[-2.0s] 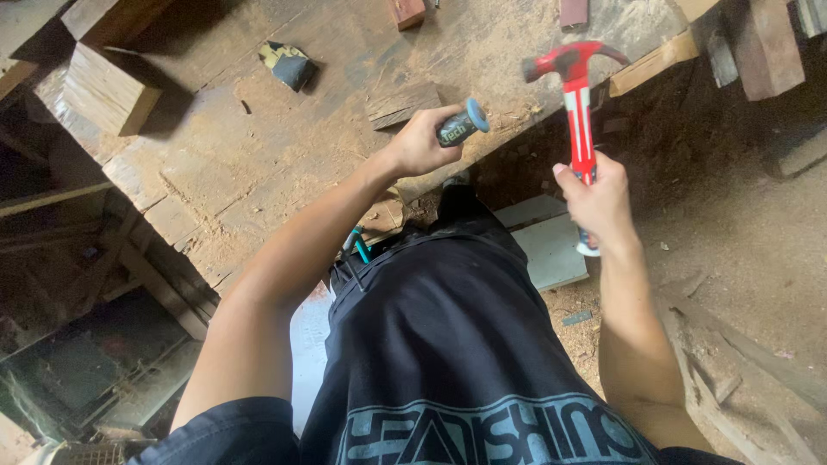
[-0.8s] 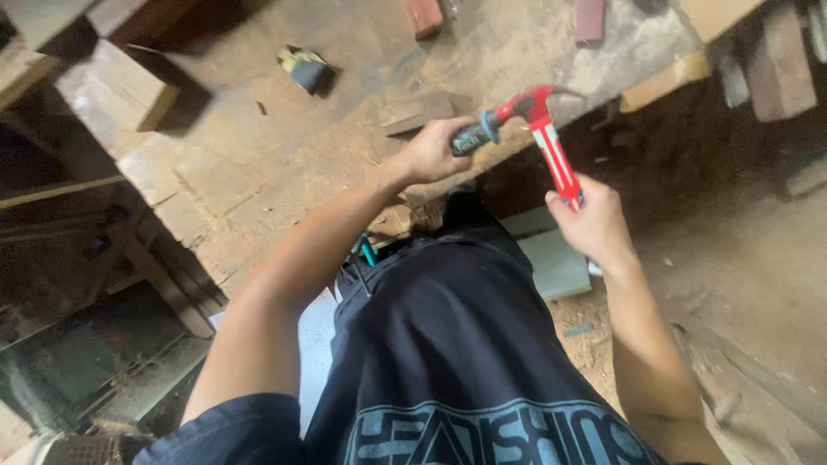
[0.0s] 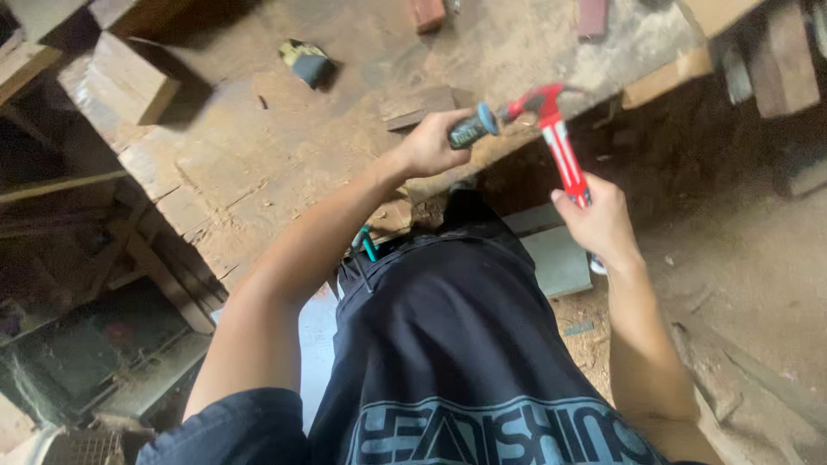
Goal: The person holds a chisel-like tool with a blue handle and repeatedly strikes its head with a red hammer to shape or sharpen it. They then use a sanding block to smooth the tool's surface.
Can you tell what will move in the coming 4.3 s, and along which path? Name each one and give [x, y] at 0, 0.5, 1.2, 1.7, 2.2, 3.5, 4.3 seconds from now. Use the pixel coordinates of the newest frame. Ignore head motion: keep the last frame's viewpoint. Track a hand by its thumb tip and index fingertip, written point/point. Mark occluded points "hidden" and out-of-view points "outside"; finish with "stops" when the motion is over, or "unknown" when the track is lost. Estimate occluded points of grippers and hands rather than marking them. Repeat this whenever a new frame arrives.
red claw hammer: [565, 161] [555, 165] [579, 148] [575, 139] [552, 146] [554, 167] [556, 162]
left hand: [465, 155]/[485, 122] [461, 157]/[476, 131] [459, 156]/[479, 131] [455, 153]/[467, 129] [455, 157]/[470, 132] [459, 160]/[474, 140] [454, 161]/[471, 142]
right hand: [555, 199]/[567, 203] [548, 196]/[559, 192] [550, 185]/[562, 191] [557, 177]/[572, 178] [543, 179]/[553, 175] [552, 191]/[561, 197] [541, 185]/[554, 195]

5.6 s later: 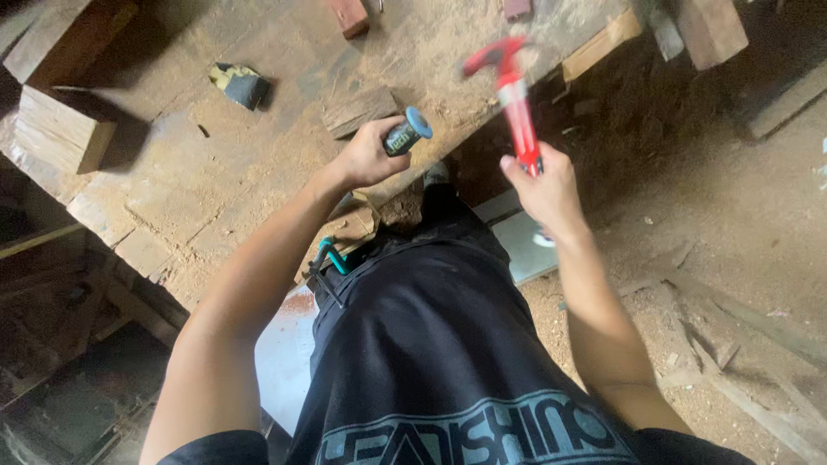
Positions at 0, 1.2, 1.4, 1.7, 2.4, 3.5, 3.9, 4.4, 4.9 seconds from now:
red claw hammer: [521, 127] [481, 156] [455, 166] [443, 166] [418, 167] [411, 143] [396, 112] [391, 117] [391, 117]
chisel with blue and black handle: [392, 145] [360, 165] [328, 157] [297, 162] [296, 221] [302, 233] [321, 178] [307, 179] [307, 179]
left hand: [405, 165]/[414, 140] [379, 172]/[383, 153] [348, 152]/[344, 137] [297, 136]/[281, 131] [228, 221]/[239, 224] [230, 256]/[251, 249] [295, 206]/[299, 201] [364, 220]/[361, 209] [368, 208]/[364, 202]
right hand: [496, 179]/[510, 177] [470, 186]/[486, 191] [449, 196]/[466, 198] [435, 197]/[452, 200] [398, 211]/[424, 199] [405, 172]/[421, 165] [402, 129]/[406, 114] [376, 187]/[377, 180] [390, 185]/[388, 180]

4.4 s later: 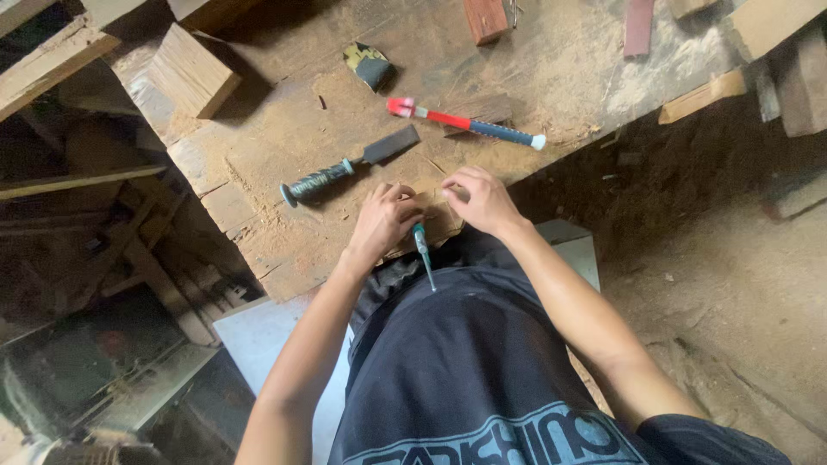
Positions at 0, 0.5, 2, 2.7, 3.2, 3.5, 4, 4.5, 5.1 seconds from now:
reddish-brown sanding block: [638, 26] [638, 26] [638, 26] [638, 26] [712, 7] [716, 34] [543, 205] [478, 220] [465, 217]
left hand: [420, 220]/[419, 209] [424, 210]/[419, 203] [392, 138]/[405, 149] [570, 108]/[567, 93] [619, 78]/[613, 64] [590, 88]/[577, 72] [415, 198]/[407, 191] [417, 203]/[414, 204] [414, 201]/[411, 204]
right hand: [446, 192]/[448, 186] [458, 194]/[456, 188] [471, 125]/[468, 122] [637, 58]/[674, 36] [640, 58]/[656, 47] [634, 60]/[646, 53] [516, 203]/[502, 189] [485, 189]/[471, 174] [478, 197]/[486, 179]

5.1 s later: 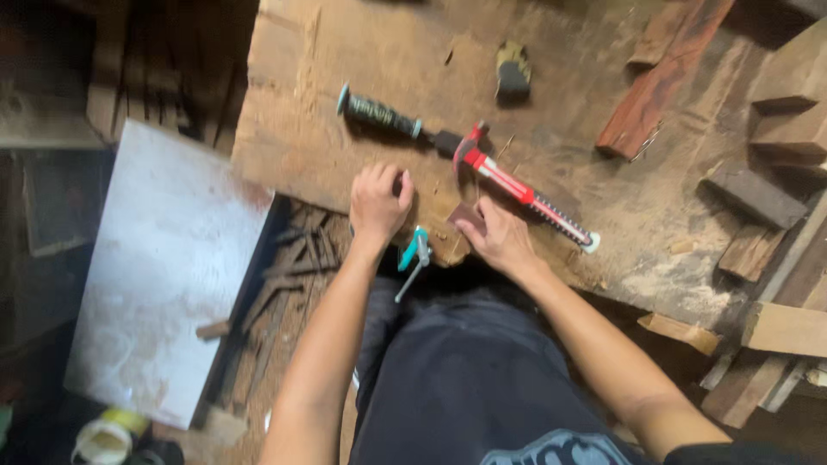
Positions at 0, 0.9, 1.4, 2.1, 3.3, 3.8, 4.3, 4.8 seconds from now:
reddish-brown sanding block: [467, 218] [455, 214] [463, 221] [447, 210] [449, 211] [469, 216] [460, 208] [448, 205]
right hand: [458, 224]/[476, 216] [443, 223]/[454, 214] [450, 223]/[464, 213] [445, 218]/[472, 214] [449, 218]/[474, 215] [462, 217]/[487, 227] [461, 214]/[485, 221] [443, 212]/[472, 209]

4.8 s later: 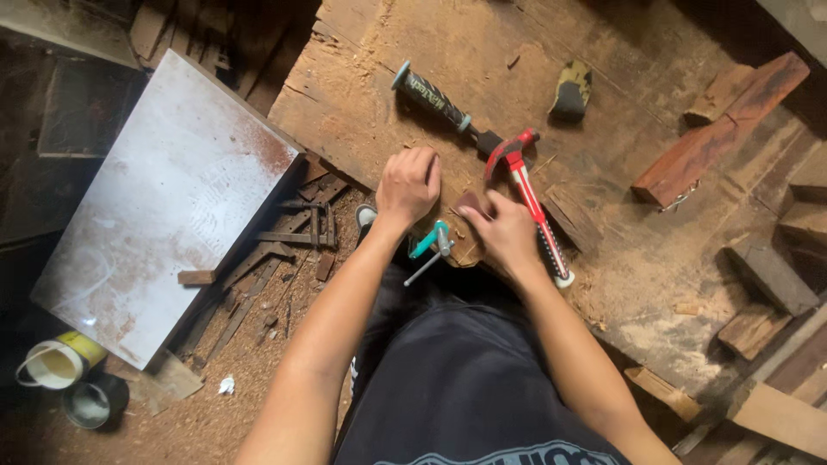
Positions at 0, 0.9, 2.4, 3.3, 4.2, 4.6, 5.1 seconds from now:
reddish-brown sanding block: [469, 204] [471, 200] [469, 199] [479, 210] [483, 211] [486, 215] [505, 206]
left hand: [437, 161]/[433, 158] [426, 161]/[433, 138] [420, 157]/[428, 138] [416, 160]/[422, 137] [420, 157]/[426, 140] [422, 152]/[428, 139] [421, 156]/[420, 146]
right hand: [463, 210]/[492, 213] [463, 206]/[492, 208] [464, 208]/[493, 214] [467, 216]/[496, 214] [474, 218]/[503, 218] [480, 216]/[496, 211] [496, 210]/[522, 193]

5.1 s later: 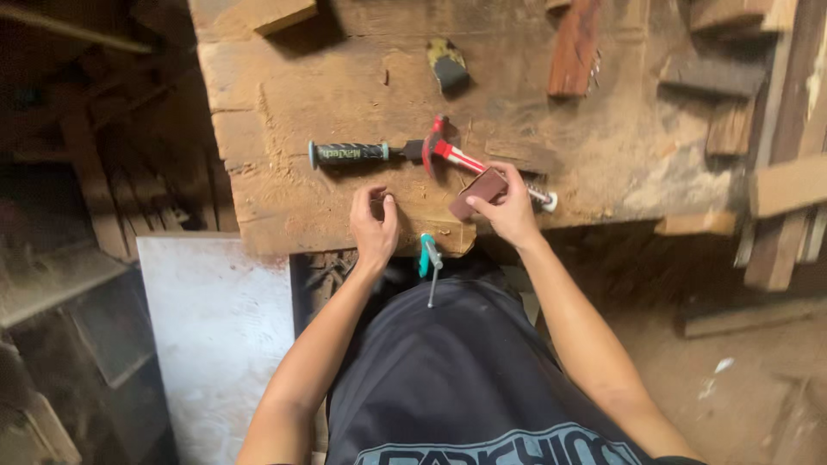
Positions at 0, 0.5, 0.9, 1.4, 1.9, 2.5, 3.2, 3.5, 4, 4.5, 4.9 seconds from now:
reddish-brown sanding block: [478, 194] [471, 221] [455, 224] [437, 225] [448, 221] [426, 213] [487, 200] stops
left hand: [388, 198]/[383, 190] [380, 200]/[377, 192] [381, 200]/[378, 192] [389, 202]/[384, 194] [390, 198]/[386, 192] [389, 197]/[388, 194] [426, 232]/[436, 218] [427, 233]/[432, 220] [429, 231]/[421, 219] stops
right hand: [472, 203]/[485, 176] [471, 226]/[478, 211] [459, 227]/[467, 217] [434, 225]/[433, 216] [446, 224]/[452, 215] [424, 220]/[437, 213] [464, 232]/[465, 220] [454, 242]/[456, 228] [457, 238]/[459, 229] [448, 237]/[449, 225] [449, 239]/[449, 223]

